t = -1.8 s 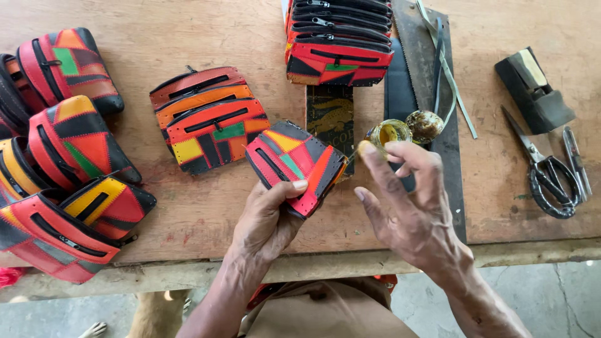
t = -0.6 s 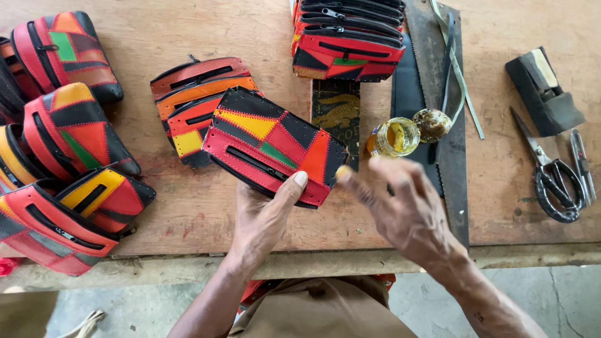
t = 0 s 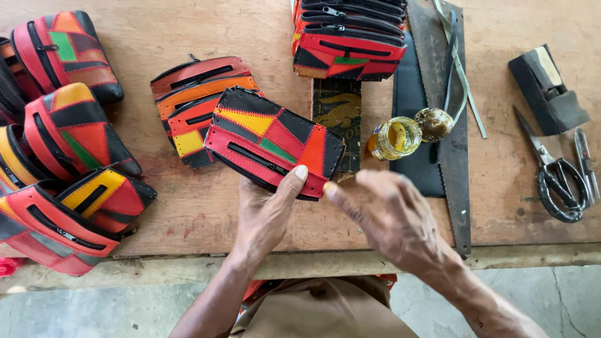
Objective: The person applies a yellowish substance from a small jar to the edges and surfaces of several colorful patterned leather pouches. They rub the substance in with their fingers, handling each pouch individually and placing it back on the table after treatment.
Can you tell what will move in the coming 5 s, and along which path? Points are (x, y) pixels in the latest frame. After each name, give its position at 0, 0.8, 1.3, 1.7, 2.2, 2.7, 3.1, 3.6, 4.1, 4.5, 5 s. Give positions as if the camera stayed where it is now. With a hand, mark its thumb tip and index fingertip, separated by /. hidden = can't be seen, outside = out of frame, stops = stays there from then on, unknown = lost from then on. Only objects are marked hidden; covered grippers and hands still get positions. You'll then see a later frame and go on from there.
red patchwork leather zip pouch: (274, 145) (271, 144) (285, 168) (237, 188) (232, 191) (233, 191) (227, 188) (218, 181) (215, 180) (215, 177) (299, 125)
left hand: (301, 168)/(292, 154) (286, 166)/(279, 148) (287, 182)/(286, 164) (240, 150)/(256, 158) (243, 155)/(245, 169) (246, 154)/(247, 170) (235, 140)/(237, 163) (222, 137)/(225, 158) (211, 134)/(220, 158) (206, 137)/(218, 157) (270, 134)/(253, 113)
right hand: (353, 214)/(332, 186) (347, 212)/(335, 193) (401, 177)/(411, 152) (398, 174)/(423, 148) (324, 266)/(314, 193) (322, 267)/(311, 193) (315, 266)/(308, 192) (316, 241)/(302, 213) (313, 240)/(305, 208) (312, 245)/(292, 216) (321, 264)/(308, 240)

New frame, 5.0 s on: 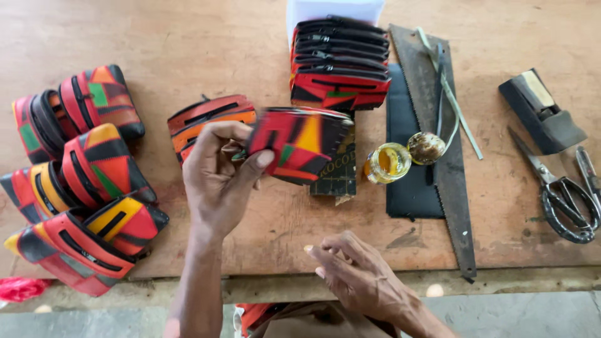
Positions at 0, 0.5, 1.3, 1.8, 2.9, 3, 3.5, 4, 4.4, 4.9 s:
red patchwork leather zip pouch: (299, 144) (366, 85) (363, 88) (345, 91) stops
red patchwork leather zip pouch: (216, 137) (216, 137) (216, 137) (216, 137) (216, 137) (243, 176) (202, 166) (267, 195) (289, 166) (310, 168)
left hand: (268, 151)/(253, 135) (362, 75)/(364, 66) (352, 75)/(359, 53) (263, 133)/(230, 54) (281, 175)/(262, 158) (277, 173)/(255, 165) (146, 129)/(217, 121) (265, 181)/(270, 166) (301, 180)/(299, 149) (306, 178)/(315, 145)
right hand: (324, 274)/(309, 249) (336, 267)/(325, 242) (339, 259)/(328, 232) (336, 244)/(330, 217) (350, 242)/(343, 218) (351, 244)/(343, 220) (351, 243)/(343, 218) (403, 211)/(405, 167) (391, 187)/(389, 154) (452, 174)/(488, 118)

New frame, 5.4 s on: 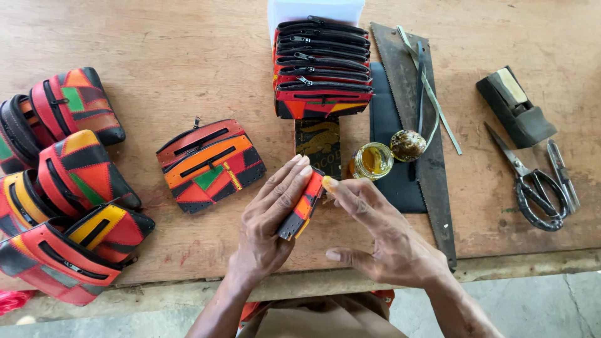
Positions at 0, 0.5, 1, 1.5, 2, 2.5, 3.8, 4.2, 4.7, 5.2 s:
red patchwork leather zip pouch: (302, 203) (299, 200) (280, 198) (289, 187) (294, 189) (301, 203) (265, 199) (244, 196) (234, 194) (231, 193)
left hand: (304, 204)/(307, 169) (299, 202)/(305, 164) (295, 200)/(297, 161) (286, 200)/(295, 160) (286, 200)/(297, 160) (293, 208)/(306, 164) (297, 206)/(303, 168) (288, 206)/(301, 170) (283, 201)/(299, 165) (281, 196)/(297, 160)
right hand: (331, 258)/(333, 181) (321, 253)/(311, 206) (321, 244)/(303, 218) (387, 203)/(384, 165) (398, 212)/(398, 181) (333, 258)/(333, 175) (336, 213)/(328, 174) (334, 219)/(326, 180) (329, 237)/(307, 212) (345, 220)/(315, 199)

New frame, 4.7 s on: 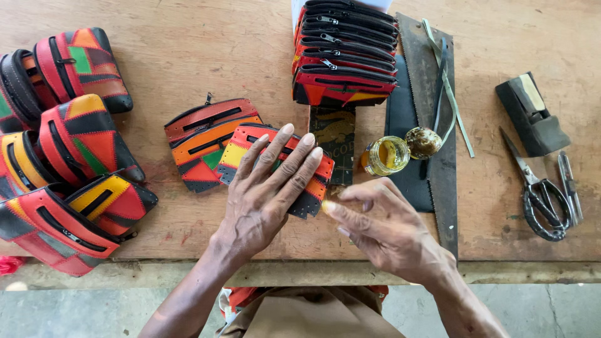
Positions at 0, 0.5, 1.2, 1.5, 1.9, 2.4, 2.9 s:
red patchwork leather zip pouch: (275, 167) (272, 164) (271, 163) (281, 186) (278, 221) (278, 228) (278, 232)
left hand: (295, 186)/(317, 149) (293, 180)/(314, 143) (282, 179)/(306, 140) (283, 180)/(281, 163) (300, 208)/(300, 193) (317, 230)/(320, 209) (318, 238)/(324, 215)
right hand: (338, 226)/(322, 198) (355, 211)/(329, 187) (342, 229)/(325, 213) (400, 204)/(404, 163) (400, 193)/(403, 159) (373, 259)/(373, 204) (356, 251)/(346, 208)

